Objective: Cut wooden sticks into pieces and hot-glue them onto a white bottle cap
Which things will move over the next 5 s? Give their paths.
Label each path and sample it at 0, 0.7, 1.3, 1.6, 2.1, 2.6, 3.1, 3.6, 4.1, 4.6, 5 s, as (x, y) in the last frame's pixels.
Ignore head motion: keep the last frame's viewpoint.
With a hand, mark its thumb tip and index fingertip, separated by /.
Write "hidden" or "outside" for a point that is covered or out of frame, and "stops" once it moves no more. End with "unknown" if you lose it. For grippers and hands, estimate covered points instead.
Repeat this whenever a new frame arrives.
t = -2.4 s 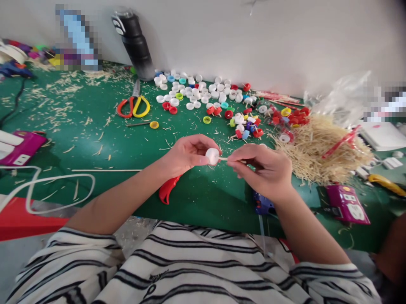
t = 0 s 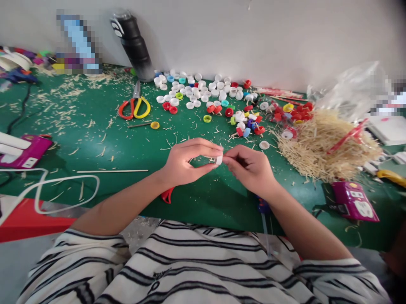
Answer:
white bottle cap with a hole: (219, 158) (218, 157) (214, 150) (214, 147) (216, 142) (215, 141) (220, 152) (223, 159) stops
short wooden stick: (222, 159) (219, 157) (217, 152) (219, 147) (220, 142) (218, 141) (223, 152) (227, 161) stops
blue hot glue gun: (264, 205) (264, 205) (264, 205) (264, 205) (267, 195) (271, 170) (261, 145) (263, 149) (260, 155) stops
left hand: (218, 167)/(224, 158) (217, 165)/(219, 151) (213, 160)/(214, 144) (213, 152)/(214, 140) (213, 143)/(218, 134) (211, 141)/(217, 134) (217, 150)/(224, 144) (221, 157)/(227, 153) (222, 162)/(227, 155) (224, 170)/(228, 157) (223, 168)/(221, 155)
right hand: (224, 159)/(225, 164) (230, 163)/(226, 165) (262, 165)/(254, 151) (296, 210)/(291, 188) (277, 205)/(274, 190) (277, 190)/(256, 175) (231, 161)/(247, 151) (237, 159)/(245, 153) (235, 165)/(243, 160) stops

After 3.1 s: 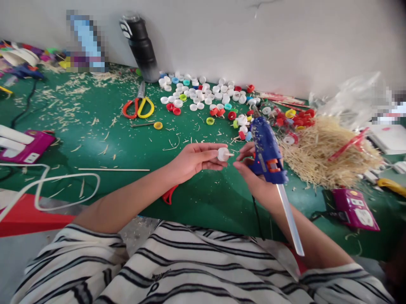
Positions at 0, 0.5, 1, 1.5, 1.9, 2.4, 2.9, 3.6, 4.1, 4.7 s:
white bottle cap with a hole: (223, 155) (226, 162) (226, 164) (226, 164) (227, 163) (219, 149) (216, 145) (216, 143) (214, 141) (214, 139)
short wooden stick: (226, 155) (230, 164) (229, 166) (229, 167) (228, 165) (223, 150) (218, 146) (217, 144) stops
blue hot glue gun: (267, 150) (269, 154) (266, 160) (268, 158) (268, 157) (280, 159) (256, 173) (254, 168) (253, 167) (250, 171)
left hand: (221, 153)/(227, 147) (224, 160)/(230, 156) (226, 165)/(230, 158) (227, 173)/(231, 160) (226, 171)/(224, 158) (219, 155)/(212, 148) (216, 150)/(208, 145) (216, 150)/(208, 145) (215, 148)/(207, 145) (214, 145)/(206, 141)
right hand: (234, 164)/(250, 155) (240, 163)/(249, 157) (238, 168)/(246, 164) (239, 167)/(247, 163) (239, 167)/(247, 163) (263, 167)/(249, 162) (235, 180)/(241, 180) (236, 175)/(239, 175) (235, 174)/(238, 174) (232, 177)/(237, 178)

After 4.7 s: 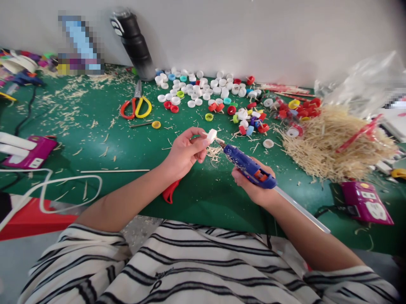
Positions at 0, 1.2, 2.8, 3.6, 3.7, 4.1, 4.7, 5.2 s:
right hand: (232, 174)/(238, 174) (234, 175)/(239, 175) (233, 175)/(240, 179) (234, 175)/(240, 178) (234, 176)/(240, 178) (234, 176)/(240, 178) (238, 172)/(243, 182) (239, 171)/(243, 183)

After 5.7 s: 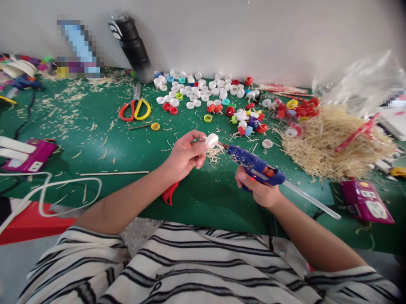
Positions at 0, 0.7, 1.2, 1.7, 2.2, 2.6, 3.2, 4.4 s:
left hand: (210, 145)/(203, 142) (209, 144)/(203, 141) (210, 145)/(203, 142) (210, 145)/(203, 141) (211, 146)/(204, 142) (210, 145)/(203, 142) (209, 144)/(207, 136) (208, 142)/(211, 140)
right hand: (238, 173)/(243, 186) (235, 177)/(242, 185) (235, 177)/(241, 184) (235, 178)/(242, 185) (237, 176)/(242, 185) (238, 173)/(243, 186) (239, 171)/(237, 176) (238, 177)/(239, 178)

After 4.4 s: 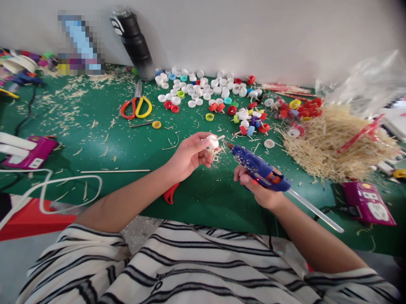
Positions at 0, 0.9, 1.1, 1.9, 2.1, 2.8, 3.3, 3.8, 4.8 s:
short wooden stick: (218, 139) (219, 142) (219, 143) (220, 143) (220, 143) (219, 142) (218, 142) (217, 142) (216, 150)
left hand: (211, 141)/(214, 139) (212, 146)/(212, 144) (213, 145)/(213, 144) (213, 145)/(213, 145) (213, 145)/(213, 145) (211, 144)/(212, 144) (209, 142)/(212, 144) (207, 141)/(212, 145) (207, 142)/(213, 147)

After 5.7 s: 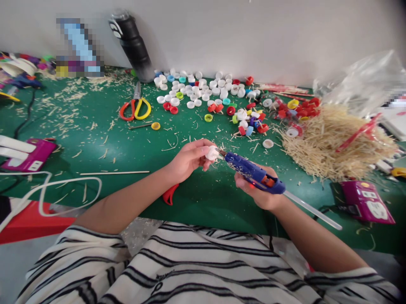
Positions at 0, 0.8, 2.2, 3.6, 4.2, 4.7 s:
short wooden stick: (217, 155) (215, 151) (212, 150) stops
left hand: (211, 148)/(215, 151) (207, 145)/(212, 150) (201, 143)/(211, 148) stops

